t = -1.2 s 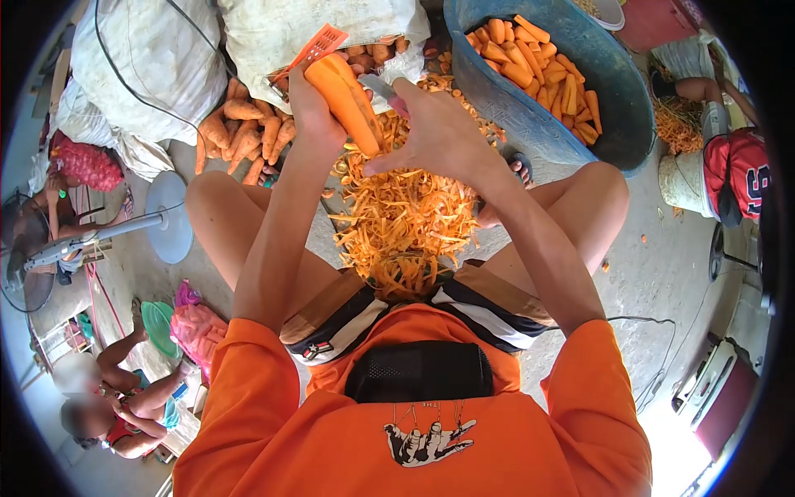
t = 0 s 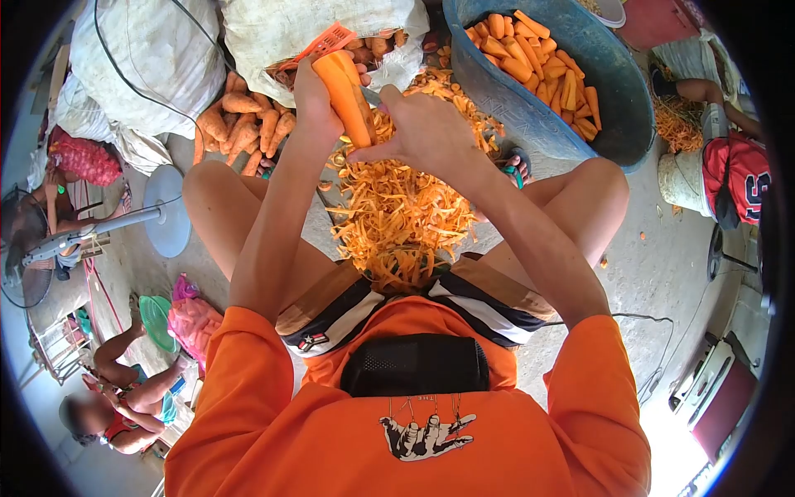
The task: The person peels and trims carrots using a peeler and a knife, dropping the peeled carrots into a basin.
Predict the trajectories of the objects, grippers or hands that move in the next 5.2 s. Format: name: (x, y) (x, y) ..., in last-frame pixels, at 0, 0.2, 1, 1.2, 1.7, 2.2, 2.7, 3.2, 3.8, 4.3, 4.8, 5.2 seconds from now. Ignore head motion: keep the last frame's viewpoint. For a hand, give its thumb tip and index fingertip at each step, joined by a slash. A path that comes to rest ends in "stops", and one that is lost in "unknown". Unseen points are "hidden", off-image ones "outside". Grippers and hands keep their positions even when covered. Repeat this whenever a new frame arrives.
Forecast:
large peeled carrot: (345, 97) (342, 96) (337, 88) (347, 111) (338, 99) (364, 97) (361, 100) (343, 94) (347, 90) (334, 90) (330, 88) (318, 79)
pink-handled knife: (376, 101) (377, 113) (391, 117) (411, 110) (416, 89) (394, 63) (385, 75) (371, 109) (375, 104) (372, 120) (402, 99) (369, 111)
orange plastic peeler: (318, 48) (316, 48) (305, 51) (341, 78) (352, 83) (375, 68) (337, 74) (353, 70) (359, 60) (338, 55) (340, 56) (308, 45)
left hand: (317, 54)/(352, 53) (316, 54)/(350, 53) (291, 55)/(318, 53) (335, 81)/(345, 96) (333, 82)/(352, 90) (348, 71)/(378, 70) (339, 75)/(369, 75) (322, 76)/(351, 74) (328, 68)/(359, 68) (311, 70)/(341, 66) (310, 65)/(338, 64) (285, 63)/(319, 53)
right hand: (356, 164)/(400, 116) (356, 162)/(397, 123) (377, 131)/(399, 122) (411, 112)/(417, 100) (420, 98)/(432, 93) (363, 130)/(401, 74) (356, 136)/(391, 77) (340, 126)/(377, 113) (345, 153)/(390, 124) (350, 150)/(381, 134) (391, 114)/(411, 108) (365, 115)/(376, 112)

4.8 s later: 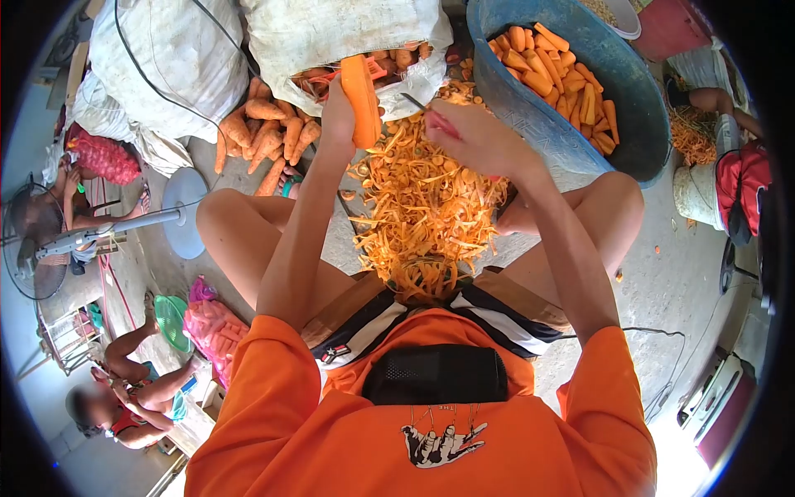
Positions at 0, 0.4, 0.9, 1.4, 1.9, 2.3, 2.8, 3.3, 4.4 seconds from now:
large peeled carrot: (360, 101) (348, 92) (342, 92) (359, 96) (369, 105) (419, 134) (486, 141) hidden hidden
pink-handled knife: (434, 117) (401, 127) (396, 124) (418, 109) (436, 97) (474, 95) (611, 85) (647, 99) (502, 70)
orange plastic peeler: (370, 70) (339, 57) (330, 55) (330, 72) (375, 72) (417, 89) (594, 38) (645, 57) (486, 95)
left hand: (340, 77)/(368, 77) (316, 75)/(350, 66) (307, 80)/(344, 69) (334, 65)/(363, 53) (348, 82)/(376, 84) (401, 94)/(425, 113) (476, 90)/(508, 126) (410, 68)/(399, 69) (330, 62)/(360, 59)
right hand: (423, 131)/(441, 125) (398, 131)/(408, 129) (396, 131)/(405, 127) (420, 119)/(427, 113) (439, 110)/(446, 108) (455, 65)/(440, 67) (613, 35)/(604, 35) (656, 60)/(642, 57) (491, 70)/(497, 71)

